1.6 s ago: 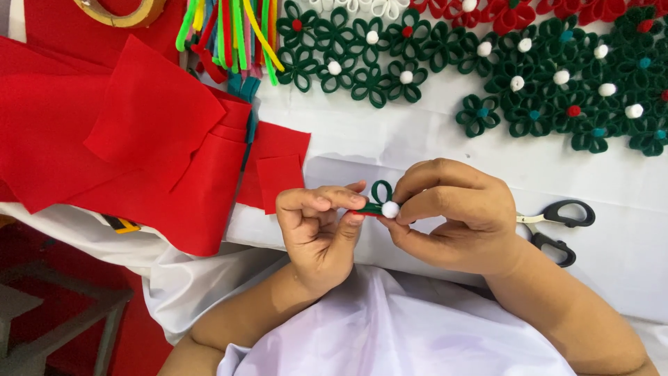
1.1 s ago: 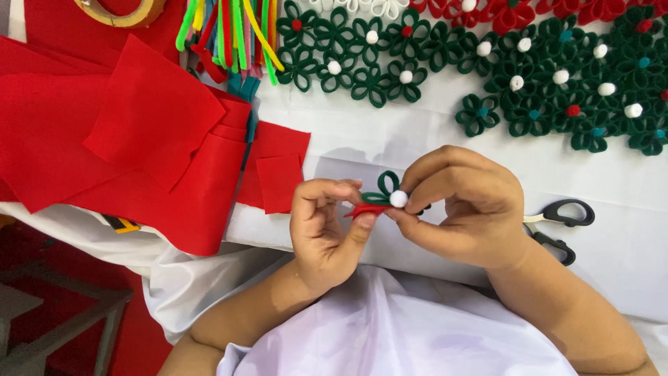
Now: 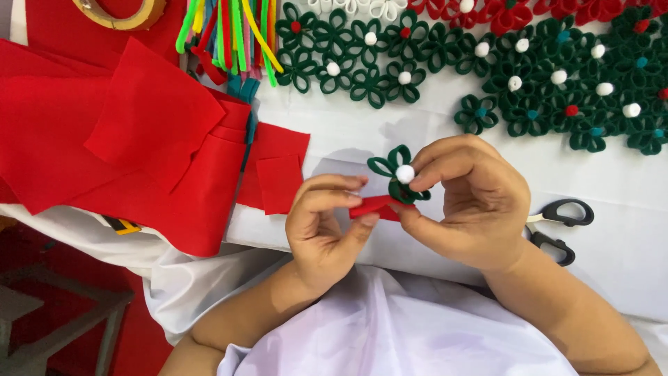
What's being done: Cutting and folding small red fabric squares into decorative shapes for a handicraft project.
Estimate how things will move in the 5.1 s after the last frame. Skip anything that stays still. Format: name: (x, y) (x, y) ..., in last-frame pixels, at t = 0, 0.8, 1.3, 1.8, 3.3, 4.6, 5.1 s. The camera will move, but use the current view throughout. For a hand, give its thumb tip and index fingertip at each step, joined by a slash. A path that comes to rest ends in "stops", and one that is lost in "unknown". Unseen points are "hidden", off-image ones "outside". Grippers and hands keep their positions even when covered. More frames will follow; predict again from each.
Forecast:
green felt flower with white pom-pom: (403, 174) (388, 175) (402, 160) (393, 166) (406, 202) (411, 211) (410, 212)
small red fabric square: (378, 208) (372, 204) (379, 218) (385, 221) (394, 220) (396, 226) (392, 225)
left hand: (371, 215)/(354, 201) (365, 212)/(356, 195) (366, 213)/(357, 213) (388, 229)/(372, 221) (389, 222)/(381, 217) (389, 224)/(379, 219) (385, 227)/(370, 217)
right hand: (392, 203)/(419, 184) (388, 219)/(401, 184) (388, 213)/(414, 167) (390, 216)/(404, 173) (401, 227)/(422, 206) (402, 233)/(432, 217) (406, 228)/(427, 219)

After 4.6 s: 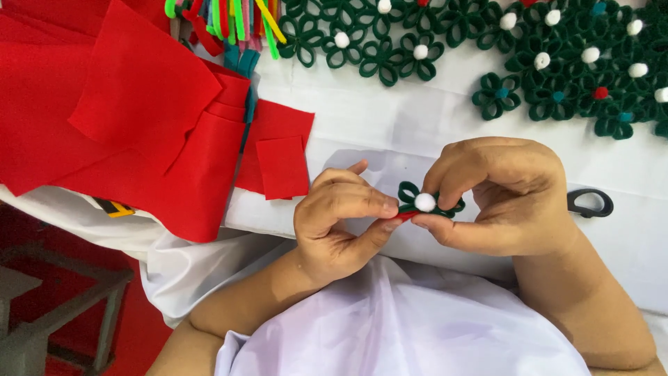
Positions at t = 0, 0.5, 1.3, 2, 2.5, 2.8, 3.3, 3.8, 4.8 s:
green felt flower with white pom-pom: (425, 202) (423, 203) (438, 164) (410, 159) (417, 158) (422, 156) (422, 164) (426, 149) (424, 146)
small red fabric square: (406, 216) (401, 214) (416, 150) (385, 192) (423, 210) (416, 211) (432, 226) stops
left hand: (399, 215)/(389, 210) (395, 218)/(380, 208) (408, 211)/(371, 142) (361, 206)/(356, 181) (392, 189)/(401, 166) (385, 177)/(382, 160) (398, 165)/(402, 157) (407, 159)/(398, 155) (404, 159)/(404, 145)
right hand: (413, 226)/(448, 209) (418, 221)/(443, 212) (437, 185)/(462, 171) (437, 159)/(426, 142) (437, 165)/(429, 155) (440, 156)/(434, 149) (433, 168)/(428, 155) (445, 149)/(443, 146) (432, 156)/(438, 149)

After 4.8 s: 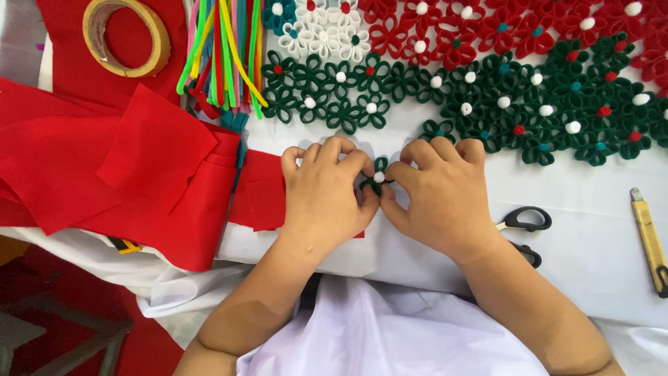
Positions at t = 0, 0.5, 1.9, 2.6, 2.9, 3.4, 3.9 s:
green felt flower with white pom-pom: (379, 178) (382, 174) (374, 170) (408, 116) (405, 116) (458, 70) (458, 70)
small red fabric square: (359, 233) (359, 233) (359, 233) (359, 233) (359, 233) (342, 219) (446, 221)
left hand: (367, 190)/(365, 179) (368, 182)/(367, 175) (358, 147)/(351, 147) (361, 152)/(354, 150) (361, 152)/(353, 151) (324, 141)/(312, 142) (376, 164)/(353, 122)
right hand: (389, 186)/(394, 181) (394, 186)/(399, 180) (385, 182)/(388, 181) (415, 128)/(420, 134) (404, 126)/(415, 135) (348, 212)/(365, 183) (430, 184)/(456, 176)

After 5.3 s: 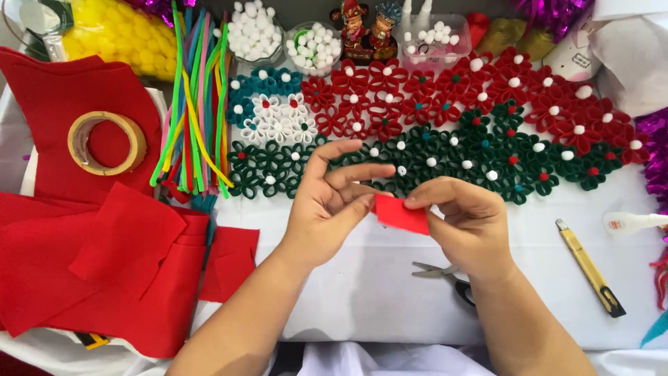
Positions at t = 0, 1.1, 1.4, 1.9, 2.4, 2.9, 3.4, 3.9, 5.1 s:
small red fabric square: (402, 213) (398, 200) (398, 200) (397, 210) (397, 204) (399, 211) (406, 220) (404, 219) (404, 213)
left hand: (373, 195)/(364, 145) (393, 214)/(380, 166) (389, 208)/(379, 173) (386, 203)/(391, 184) (395, 207)/(391, 198) (395, 211)/(395, 198) (409, 227)/(402, 205) (401, 222)/(383, 203) (396, 207)/(393, 187)
right hand: (412, 215)/(412, 201) (404, 209)/(411, 189) (401, 210)/(413, 183) (431, 211)/(412, 189) (394, 217)/(402, 209) (401, 211)/(407, 184) (406, 205)/(413, 209) (402, 211)/(413, 213) (400, 219)/(408, 184)

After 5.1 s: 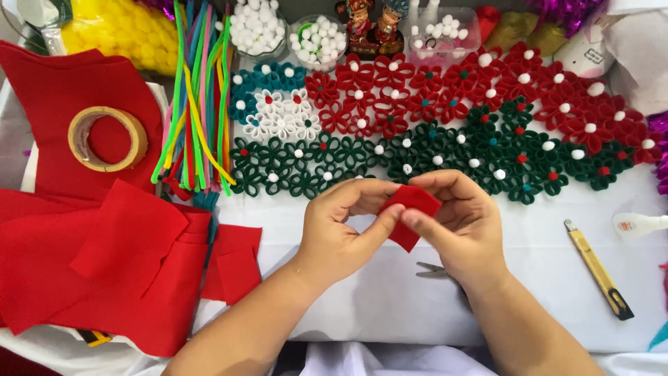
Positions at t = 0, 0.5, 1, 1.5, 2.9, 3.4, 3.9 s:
small red fabric square: (410, 215) (402, 232) (405, 234) (404, 226) (420, 209) (412, 221) (410, 219)
left hand: (401, 207)/(399, 187) (382, 200)/(398, 199) (400, 224)/(399, 212) (400, 225)/(403, 205) (406, 224)/(400, 204) (402, 219)/(397, 197) (408, 238)/(402, 199)
right hand: (406, 219)/(414, 184) (417, 214)/(415, 207) (422, 219)/(416, 212) (408, 230)/(410, 209) (408, 218)/(419, 219) (421, 225)/(430, 188) (411, 223)/(426, 209)

